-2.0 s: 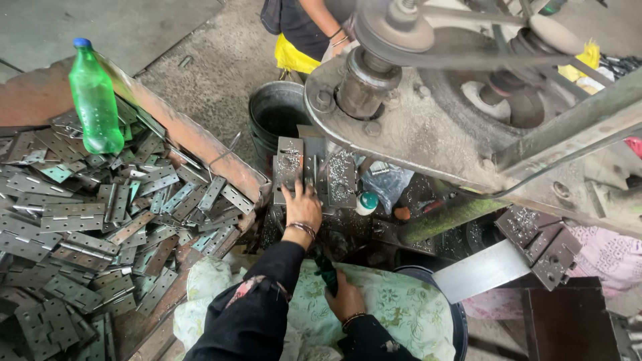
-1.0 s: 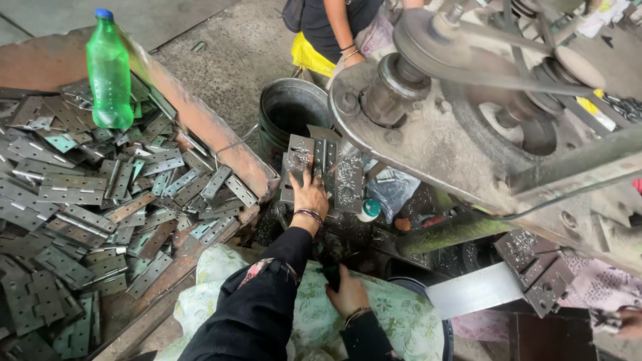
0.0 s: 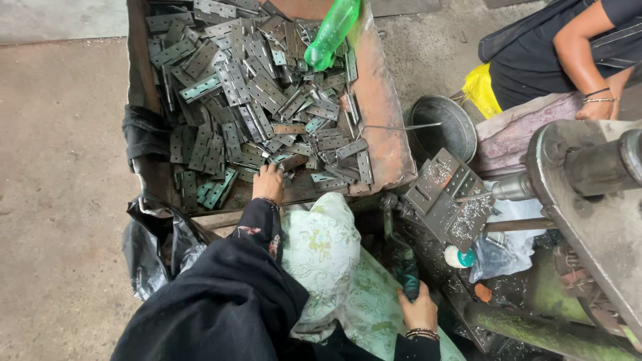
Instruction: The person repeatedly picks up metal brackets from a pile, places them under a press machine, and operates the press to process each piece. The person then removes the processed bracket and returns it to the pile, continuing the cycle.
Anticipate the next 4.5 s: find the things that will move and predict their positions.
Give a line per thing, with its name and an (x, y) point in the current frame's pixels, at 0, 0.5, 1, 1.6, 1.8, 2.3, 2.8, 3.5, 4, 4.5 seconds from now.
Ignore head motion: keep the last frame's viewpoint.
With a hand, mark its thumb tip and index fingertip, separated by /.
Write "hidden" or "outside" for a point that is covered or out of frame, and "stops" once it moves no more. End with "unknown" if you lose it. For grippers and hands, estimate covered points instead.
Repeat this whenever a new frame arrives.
green-wrapped lever handle: (408, 277) (403, 280) (400, 285) (407, 284) (405, 284) (387, 283) (385, 285) (384, 287) (385, 283) (401, 282)
metal hinge bracket: (459, 186) (459, 186) (459, 186) (459, 186) (459, 186) (465, 173) (465, 168) hidden hidden hidden
metal hinge bracket: (284, 163) (292, 153) (321, 159) (434, 205) (438, 208) (444, 200) (446, 196) (451, 195) stops
left hand: (280, 185)/(282, 170) (294, 174)/(293, 163) (313, 166)/(319, 149) (424, 215)/(430, 202) (422, 231)/(421, 214) (427, 219)/(426, 208) (428, 216)/(428, 207) (431, 209)/(427, 203) (432, 207)/(432, 197) (427, 214)/(427, 204)
right hand: (399, 292)/(419, 283) (394, 297)/(413, 288) (385, 295)/(406, 285) (387, 291)/(410, 281) (385, 288)/(408, 279) (371, 292)/(393, 282) (370, 293)/(393, 283) (366, 297)/(388, 287) (371, 293)/(394, 283) (383, 292)/(405, 282)

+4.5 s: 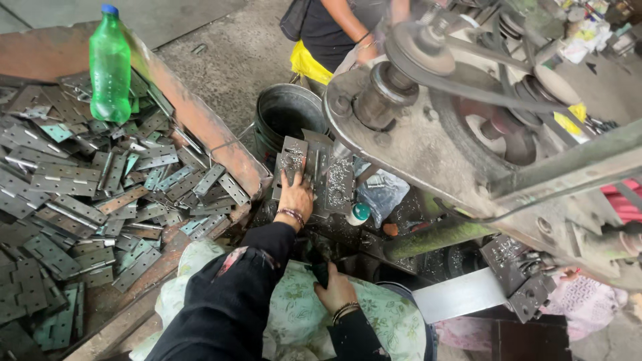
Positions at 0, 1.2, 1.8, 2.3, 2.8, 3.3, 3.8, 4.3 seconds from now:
green-wrapped lever handle: (320, 271) (324, 283) (324, 283) (312, 278) (312, 281) (314, 281) (322, 271) (324, 281)
metal hinge bracket: (317, 167) (335, 211) (315, 194) (316, 185) (318, 174) (319, 167) stops
left hand: (311, 199)/(308, 189) (315, 204)/(318, 195) (305, 209)/(303, 200) (313, 203)/(306, 201) (313, 200)/(310, 193) (312, 189)/(307, 188) (314, 192)/(308, 184) (302, 193)/(292, 190)
right hand: (316, 287)/(331, 265) (347, 225)/(355, 220) (318, 233)/(319, 217) (306, 295)/(324, 269) (309, 299)/(324, 274) (308, 296)/(323, 269) (317, 287)/(331, 262) (319, 293)/(335, 266)

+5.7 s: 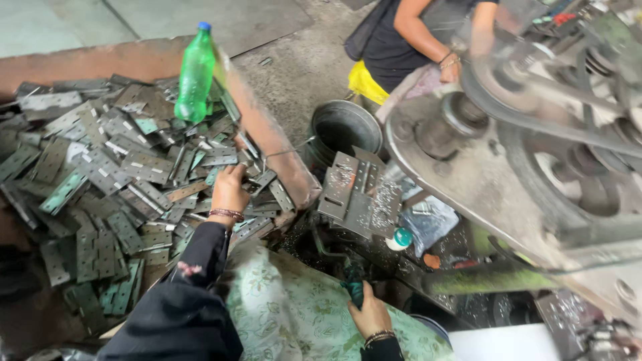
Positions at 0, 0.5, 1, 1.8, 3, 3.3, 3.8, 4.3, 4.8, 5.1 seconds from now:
green-wrapped lever handle: (354, 281) (356, 283) (353, 283) (342, 288) (344, 290) (347, 292) (354, 285) (354, 282) (361, 294) (361, 294)
metal hinge bracket: (367, 178) (367, 178) (365, 166) (366, 153) hidden hidden hidden hidden hidden hidden
metal hinge bracket: (244, 182) (361, 209) (356, 197) (360, 185) (367, 173) (368, 174) (357, 204) (357, 209) (379, 221) (371, 213)
left hand: (240, 187)/(246, 167) (362, 240)/(377, 228) (353, 217)/(346, 213) (352, 206)/(350, 197) (357, 199)/(357, 187) (357, 199)/(355, 188) (347, 239)/(347, 231) (345, 235)/(344, 227) (364, 213)/(366, 205) (344, 205)/(350, 189)
right hand: (349, 301)/(366, 279) (349, 297)/(367, 274) (346, 296)/(363, 273) (338, 304)/(355, 281) (341, 305)/(358, 283) (342, 304)/(359, 281) (348, 296)/(367, 273) (348, 296)/(366, 273) (381, 243)/(396, 230) (374, 230)/(385, 218)

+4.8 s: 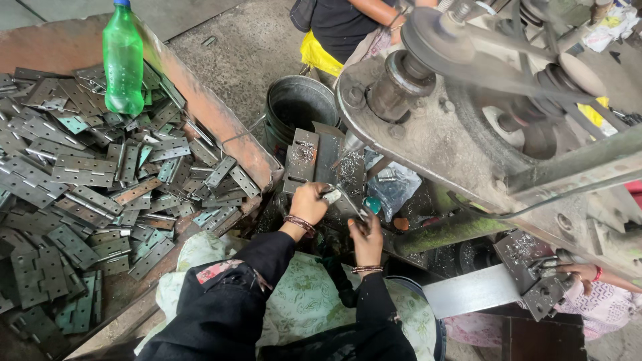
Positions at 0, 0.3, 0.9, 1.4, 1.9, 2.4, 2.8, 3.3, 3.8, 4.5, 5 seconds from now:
green-wrapped lever handle: (339, 279) (339, 279) (331, 264) (324, 278) (321, 273) (321, 279) (324, 276) (327, 276) (322, 278) (339, 269) (338, 276)
metal hinge bracket: (346, 202) (338, 195) (323, 184) (326, 177) (328, 168) (326, 164) (326, 164) (327, 164) (326, 161) (330, 155) (330, 155)
metal hinge bracket: hidden hidden hidden hidden hidden hidden hidden hidden hidden (169, 235) (179, 222)
left hand: (330, 195)/(332, 188) (310, 190)/(314, 174) (321, 204)/(317, 198) (323, 200)/(318, 196) (325, 189)/(321, 181) (321, 183)/(317, 180) (322, 196)/(319, 186) (323, 197)/(320, 184) (331, 195)/(322, 186) (175, 254)/(170, 238) (190, 238)/(196, 233)
right hand: (352, 223)/(364, 208) (344, 211)/(352, 198) (327, 275)/(340, 251) (325, 294)/(338, 266) (318, 289)/(333, 268) (318, 289)/(334, 266) (322, 290)/(335, 265) (324, 291)/(338, 265) (321, 293)/(336, 273) (342, 288)/(342, 270) (338, 289)/(339, 268)

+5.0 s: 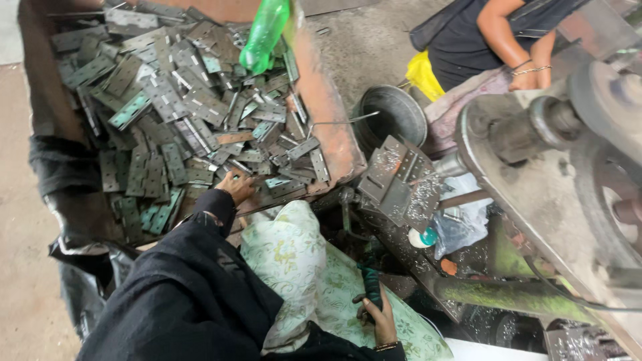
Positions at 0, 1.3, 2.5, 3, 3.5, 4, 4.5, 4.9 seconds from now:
green-wrapped lever handle: (371, 285) (369, 280) (358, 276) (364, 272) (362, 273) (353, 271) (354, 270) (358, 278)
metal hinge bracket: (410, 168) (410, 168) (412, 150) (412, 147) hidden hidden hidden hidden
metal hinge bracket: (241, 173) (388, 192) (393, 180) (396, 174) (399, 170) (398, 168) (402, 162) (404, 169)
left hand: (245, 192)/(251, 189) (374, 215)/(378, 203) (388, 196)/(380, 191) (385, 189)/(383, 185) (386, 197)/(381, 186) (384, 200)/(383, 187) (388, 187)/(386, 178) (388, 189)/(388, 178)
right hand: (367, 297)/(372, 277) (353, 295)/(364, 274) (344, 286)/(366, 272) (350, 286)/(371, 270) (351, 280)/(372, 264) (340, 287)/(360, 274) (344, 282)/(364, 269) (348, 284)/(367, 271)

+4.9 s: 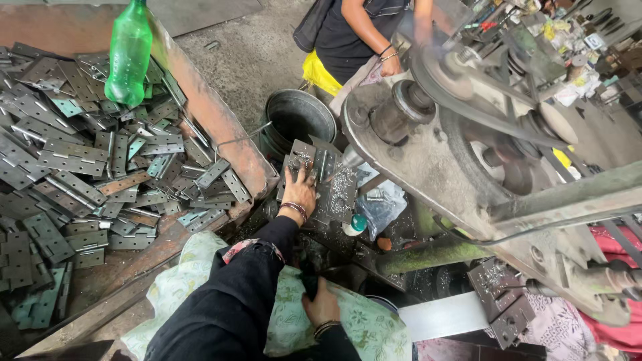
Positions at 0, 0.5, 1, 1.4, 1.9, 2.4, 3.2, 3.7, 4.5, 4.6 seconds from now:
green-wrapped lever handle: (309, 284) (318, 277) (316, 274) (318, 275) (322, 278) (322, 278) (308, 283) stops
metal hinge bracket: (323, 167) (319, 181) (316, 187) (315, 201) (341, 209) (318, 205) (319, 190) (318, 183) (323, 178) (320, 174)
left hand: (314, 191)/(312, 180) (311, 225)/(308, 216) (305, 221)/(302, 212) (302, 226)/(302, 217) (320, 204)/(326, 194) (310, 204)/(308, 188) (316, 206)/(309, 202) (314, 203)/(310, 197) stops
right hand: (304, 293)/(319, 274) (311, 289)/(328, 268) (309, 289)/(324, 270) (310, 288)/(326, 266) (336, 241)/(347, 229) (322, 230)/(325, 212) (304, 296)/(319, 273) (304, 290)/(321, 270) (300, 298)/(317, 279) (304, 294)/(321, 272)

